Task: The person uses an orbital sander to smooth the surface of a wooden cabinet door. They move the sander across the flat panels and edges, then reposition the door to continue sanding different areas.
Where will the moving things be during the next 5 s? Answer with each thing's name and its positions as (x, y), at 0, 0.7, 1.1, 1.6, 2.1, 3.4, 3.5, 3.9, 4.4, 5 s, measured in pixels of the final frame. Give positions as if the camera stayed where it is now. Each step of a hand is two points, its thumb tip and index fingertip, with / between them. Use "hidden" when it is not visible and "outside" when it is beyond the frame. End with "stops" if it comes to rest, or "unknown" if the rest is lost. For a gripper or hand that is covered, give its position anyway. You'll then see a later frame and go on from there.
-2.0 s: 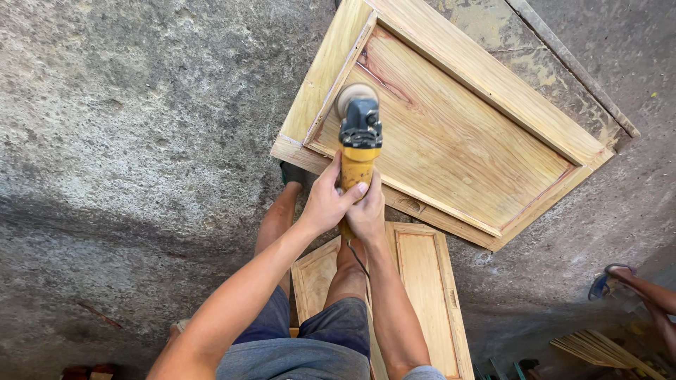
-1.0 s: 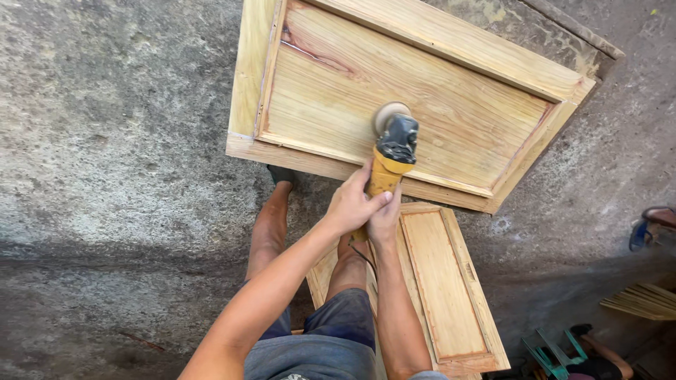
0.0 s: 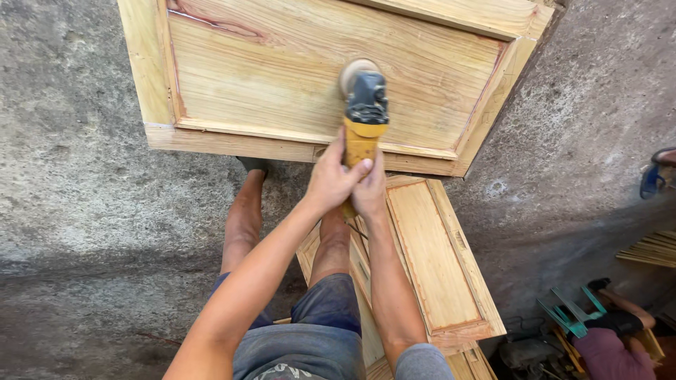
yellow and black power sander: (364, 127) (280, 124) (263, 138) (402, 149) (312, 115) (250, 65) (244, 65) (387, 87) (450, 177) (379, 192)
left hand: (369, 164)/(345, 125) (294, 161)/(275, 128) (286, 170)/(268, 141) (402, 183)/(382, 145) (323, 151)/(300, 119) (271, 102)/(256, 76) (268, 102)/(255, 77) (394, 126)/(370, 89) (453, 209)/(431, 168) (378, 231)/(352, 189)
right hand: (347, 165)/(366, 141) (281, 167)/(293, 138) (268, 180)/(282, 142) (378, 181)/(395, 159) (303, 157)/(318, 130) (254, 118)/(268, 81) (252, 119)/(267, 78) (365, 131)/(383, 107) (419, 204)/(434, 185) (355, 223)/(369, 197)

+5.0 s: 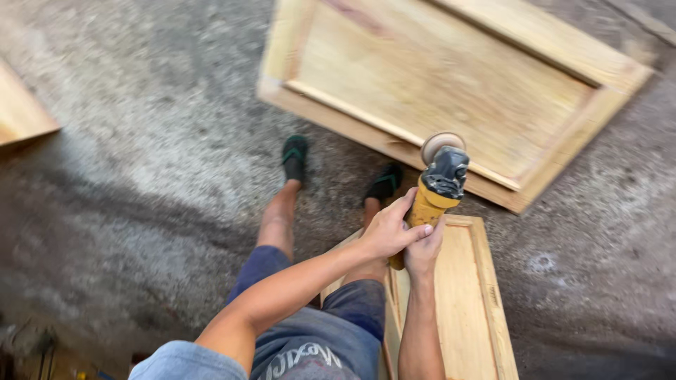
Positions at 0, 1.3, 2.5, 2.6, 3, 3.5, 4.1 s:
yellow and black power sander: (437, 196) (298, 145) (257, 125) (255, 122) (257, 129) (269, 132) (256, 118)
left hand: (427, 230)/(414, 185) (288, 173)/(286, 136) (252, 151)/(250, 121) (251, 147)/(249, 117) (253, 151)/(252, 123) (263, 155)/(262, 126) (256, 144)/(253, 117)
right hand: (403, 222)/(424, 202) (284, 178)/(302, 156) (242, 157)/(266, 135) (241, 154)/(265, 132) (242, 158)/(266, 137) (253, 160)/(277, 141) (242, 150)/(268, 128)

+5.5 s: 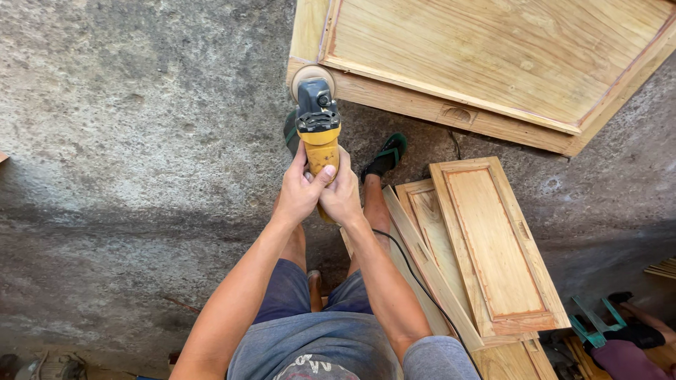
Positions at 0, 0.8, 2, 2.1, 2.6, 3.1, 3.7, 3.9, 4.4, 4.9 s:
yellow and black power sander: (319, 134) (339, 133) (416, 149) (409, 152) (394, 142) (446, 154) (447, 154) (467, 159) (464, 161) (478, 164)
left hand: (333, 168)/(314, 134) (353, 167)/(333, 133) (418, 185)/(395, 148) (415, 185)/(393, 148) (409, 176)/(390, 143) (455, 187)/(433, 151) (460, 187)/(435, 153) (479, 192)/(457, 158) (478, 193)/(457, 159) (493, 196)/(470, 164)
right hand: (308, 174)/(331, 143) (328, 173)/(350, 143) (393, 185)/(415, 161) (390, 188)/(411, 162) (384, 183)/(403, 152) (426, 190)/(444, 164) (432, 192)/(452, 164) (447, 195)/(466, 170) (450, 196)/(468, 170) (461, 199)/(479, 175)

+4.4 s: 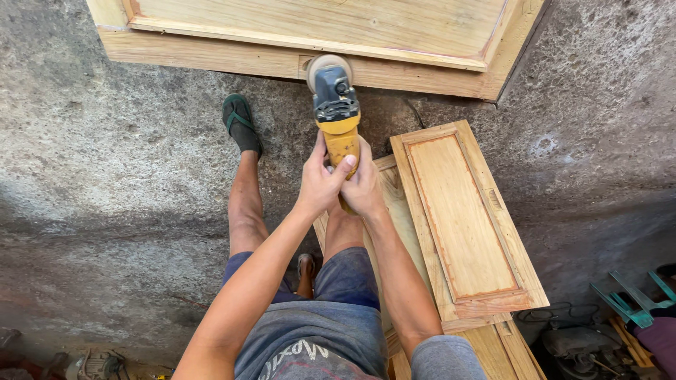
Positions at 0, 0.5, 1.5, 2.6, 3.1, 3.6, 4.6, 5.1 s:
yellow and black power sander: (338, 123) (361, 126) (272, 125) (157, 111) (155, 112) (164, 118) (218, 124) (254, 122)
left hand: (354, 158)/(333, 123) (376, 161)/(355, 126) (277, 163)/(255, 125) (160, 145)/(149, 111) (156, 147)/(149, 113) (166, 150)/(156, 115) (223, 157)/(213, 122) (262, 156)/(246, 121)
right hand: (330, 167)/(350, 133) (349, 168)/(370, 138) (267, 165)/(283, 134) (158, 153)/(174, 121) (157, 158)/(176, 124) (170, 158)/(184, 126) (211, 165)/(233, 132) (248, 160)/(272, 135)

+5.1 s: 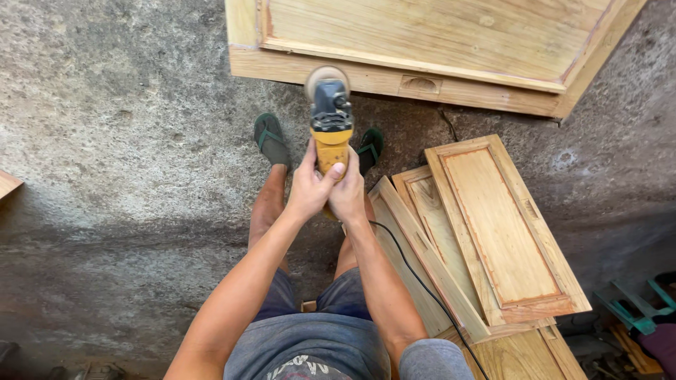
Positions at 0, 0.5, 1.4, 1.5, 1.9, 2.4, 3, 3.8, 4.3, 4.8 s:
yellow and black power sander: (332, 134) (357, 147) (388, 139) (374, 139) (373, 139) (290, 134) (314, 137) (374, 144) (392, 144) (315, 135)
left hand: (345, 166)/(322, 132) (370, 174)/(345, 140) (390, 170)/(363, 134) (384, 170)/(358, 134) (376, 171)/(352, 133) (302, 164)/(281, 131) (319, 167)/(295, 133) (376, 174)/(352, 138) (397, 174)/(371, 136) (329, 165)/(306, 132)
right hand: (322, 170)/(343, 146) (345, 176)/(363, 157) (364, 168)/(383, 151) (356, 170)/(375, 153) (350, 168)/(370, 151) (281, 169)/(300, 143) (299, 168)/(317, 146) (357, 169)/(373, 151) (372, 173)/(390, 153) (310, 171)/(327, 146)

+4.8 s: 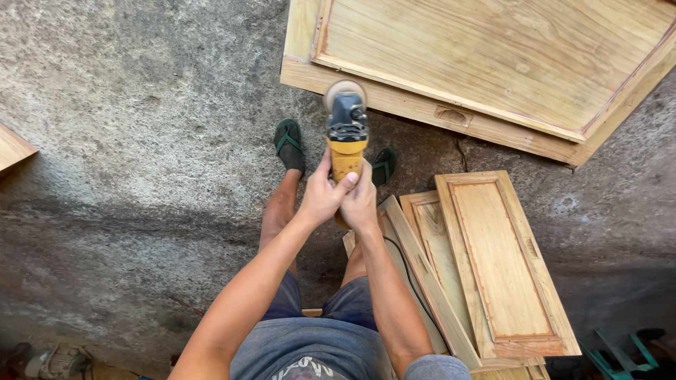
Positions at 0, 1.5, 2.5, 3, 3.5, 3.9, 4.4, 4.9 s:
yellow and black power sander: (346, 145) (442, 188) (374, 156) (307, 125) (302, 122) (359, 143) (398, 151) (407, 158)
left hand: (357, 176)/(338, 141) (327, 75)/(288, 48) (293, 41)/(263, 17) (315, 161)/(308, 132) (313, 153)/(301, 123) (365, 172)/(351, 140) (406, 181)/(387, 149) (415, 186)/(399, 155)
right hand: (336, 178)/(355, 157) (411, 216)/(432, 197) (353, 190)/(378, 162) (293, 163)/(318, 132) (294, 159)/(317, 132) (347, 173)/(365, 152) (380, 182)/(402, 161) (392, 186)/(413, 166)

